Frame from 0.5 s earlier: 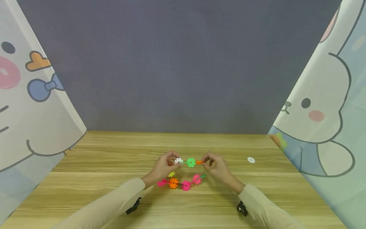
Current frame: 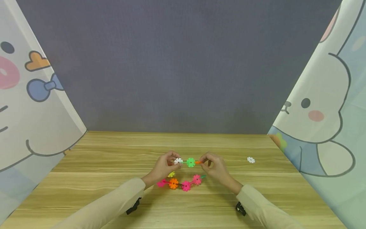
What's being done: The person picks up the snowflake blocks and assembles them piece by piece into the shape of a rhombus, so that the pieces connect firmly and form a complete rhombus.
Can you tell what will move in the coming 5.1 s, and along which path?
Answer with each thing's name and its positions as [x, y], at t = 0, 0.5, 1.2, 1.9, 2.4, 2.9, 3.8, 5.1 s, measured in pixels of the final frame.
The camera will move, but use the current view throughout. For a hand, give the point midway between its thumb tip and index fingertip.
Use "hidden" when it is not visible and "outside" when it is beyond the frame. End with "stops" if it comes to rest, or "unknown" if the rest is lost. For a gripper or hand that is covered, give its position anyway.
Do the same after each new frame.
right hand: [200, 167] [199, 167] [197, 167] [195, 168] [196, 168] [209, 165] [250, 161] [254, 160]

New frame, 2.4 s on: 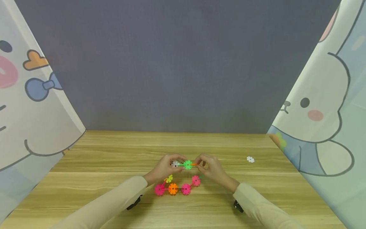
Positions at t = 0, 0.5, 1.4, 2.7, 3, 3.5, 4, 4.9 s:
white snowflake block: [250, 159] [250, 159] [250, 158] [249, 159] [243, 157] [224, 159] [206, 162] [198, 163]
right hand: [196, 168] [209, 165] [250, 160] [254, 160] [248, 157] [227, 160] [209, 163] [200, 164]

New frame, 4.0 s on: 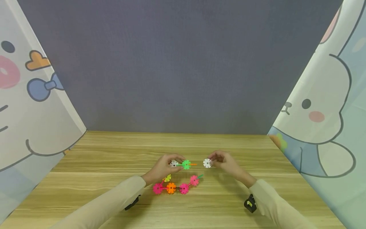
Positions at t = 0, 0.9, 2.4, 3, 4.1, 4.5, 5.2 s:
orange snowflake block: [193, 165] [193, 164] [192, 162] [191, 162] [191, 157] stops
white snowflake block: [207, 163] [199, 164] [198, 161] [197, 161] [197, 156] stops
right hand: [210, 164] [201, 165] [203, 174] [199, 177] [195, 166] [194, 165] [195, 161]

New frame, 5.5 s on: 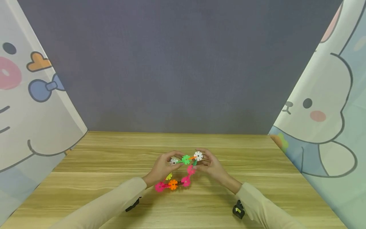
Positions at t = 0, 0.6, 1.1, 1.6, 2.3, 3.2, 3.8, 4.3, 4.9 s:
orange snowflake block: [193, 158] [194, 159] [194, 159] [194, 158] [194, 157] [194, 158] [194, 158] [192, 155] [188, 148]
white snowflake block: [198, 156] [199, 156] [200, 157] [199, 156] [199, 154] [199, 155] [200, 155] [197, 152] [192, 144]
left hand: [184, 164] [185, 164] [186, 164] [185, 163] [184, 162] [185, 163] [186, 163] [183, 160] [178, 155]

